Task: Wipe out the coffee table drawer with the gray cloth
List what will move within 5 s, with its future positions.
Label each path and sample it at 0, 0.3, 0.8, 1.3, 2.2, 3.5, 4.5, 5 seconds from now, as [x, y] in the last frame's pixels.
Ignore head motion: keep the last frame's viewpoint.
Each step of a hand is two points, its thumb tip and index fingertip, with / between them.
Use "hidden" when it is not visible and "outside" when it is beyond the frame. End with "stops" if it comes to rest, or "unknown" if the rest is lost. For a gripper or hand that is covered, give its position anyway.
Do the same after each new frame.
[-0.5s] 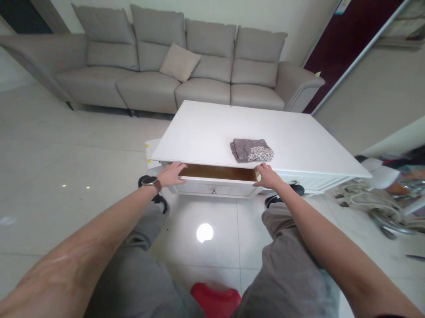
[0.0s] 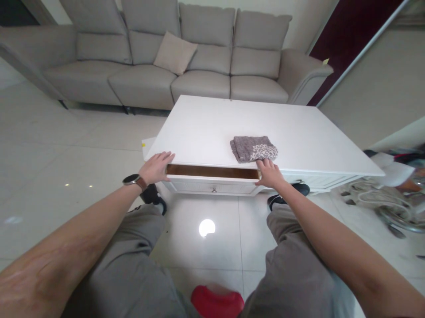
left hand: [170, 179]/[175, 156] [173, 170]/[176, 155] [174, 165]/[176, 153] [177, 164]/[176, 152] [173, 165]/[177, 153] [175, 165]/[177, 152] stops
right hand: [256, 182]/[256, 164] [253, 173]/[257, 162] [253, 169]/[258, 162] stops

